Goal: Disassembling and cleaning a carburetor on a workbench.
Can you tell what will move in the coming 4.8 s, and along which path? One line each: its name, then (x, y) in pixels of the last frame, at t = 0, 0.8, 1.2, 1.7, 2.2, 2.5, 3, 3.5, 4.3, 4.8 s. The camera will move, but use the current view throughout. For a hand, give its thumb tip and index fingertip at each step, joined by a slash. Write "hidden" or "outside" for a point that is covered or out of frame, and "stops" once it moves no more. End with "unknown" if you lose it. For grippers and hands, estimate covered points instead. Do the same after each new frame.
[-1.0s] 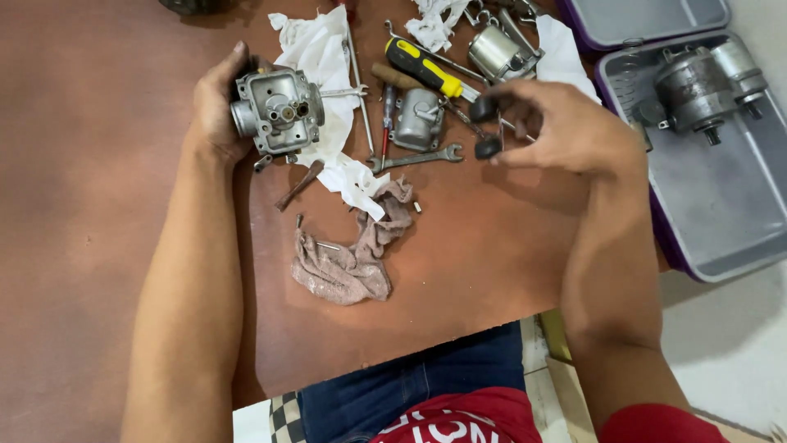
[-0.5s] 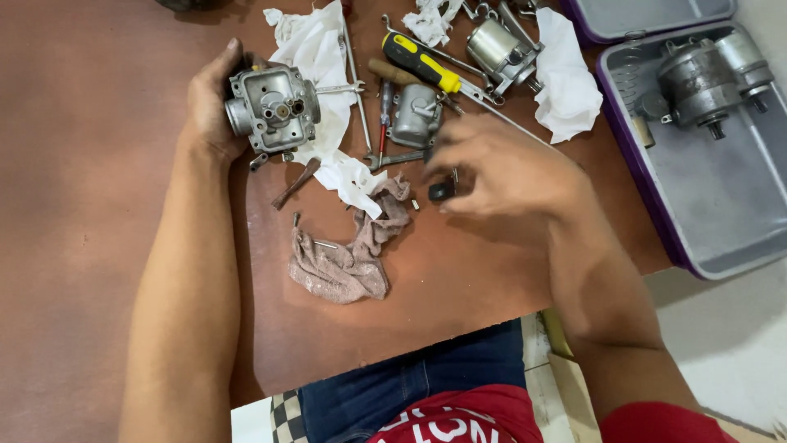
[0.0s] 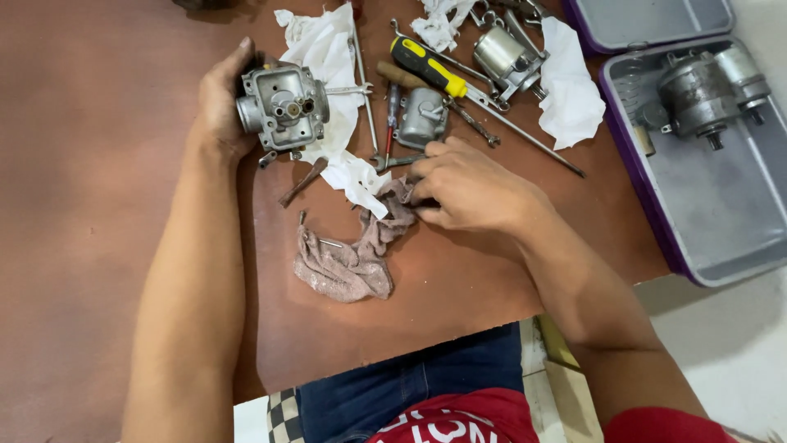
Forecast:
silver carburetor body: (285, 108) (285, 105) (286, 104) (292, 105) (293, 105) (293, 106) (298, 106) (318, 112) hidden hidden
black twin carburetor float: (447, 175) (450, 174) (450, 174) (450, 174) (448, 174) (449, 175) (476, 179) (455, 166) (444, 153) (453, 136)
small metal float needle valve: (437, 181) (466, 141) (474, 168) (468, 153) (463, 164) (459, 171) (454, 183) stops
left hand: (243, 44)/(265, 61) (243, 40)/(263, 61) (244, 38)/(265, 56) (250, 40)/(269, 54) (251, 38)/(271, 56) (251, 38)/(273, 52) (256, 37)/(276, 53) (283, 38)/(300, 61) (397, 62)/(377, 68) (393, 84)/(366, 75)
right hand: (428, 214)/(428, 205) (487, 146)/(469, 136) (495, 172)/(483, 164) (483, 157)/(475, 146) (463, 183)/(451, 175) (477, 175)/(460, 153) (497, 205)/(473, 148) (462, 201)/(452, 135) (453, 186)/(448, 118) (456, 170)/(464, 98)

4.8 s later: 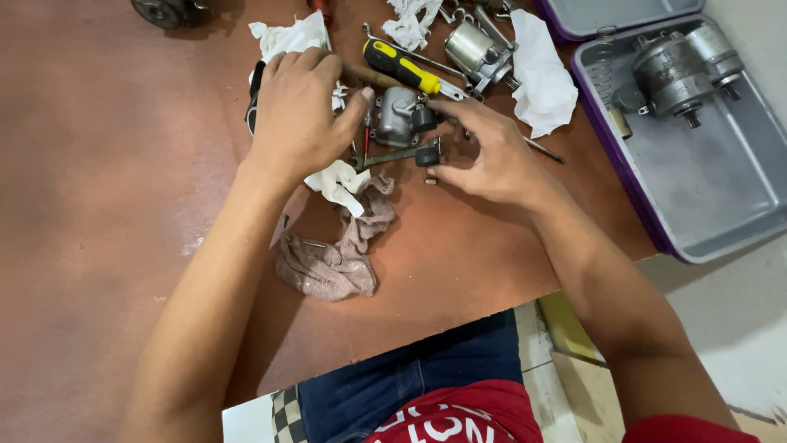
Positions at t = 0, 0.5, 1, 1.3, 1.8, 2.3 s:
black twin carburetor float: (428, 138) (422, 129) (418, 102) (420, 98) (427, 93) (429, 87)
small metal float needle valve: (430, 181) (430, 181) (430, 181) (437, 170) (450, 150) (442, 116)
left hand: (363, 92)/(337, 85) (421, 124)/(410, 93) (405, 95)/(392, 86) (405, 87)/(381, 89) (416, 84)/(374, 94) (423, 74)/(376, 99)
right hand: (434, 171)/(435, 101) (440, 158)/(430, 91) (450, 160)/(442, 139) (438, 189)/(435, 180) (460, 153)/(457, 144) (450, 125)/(455, 110)

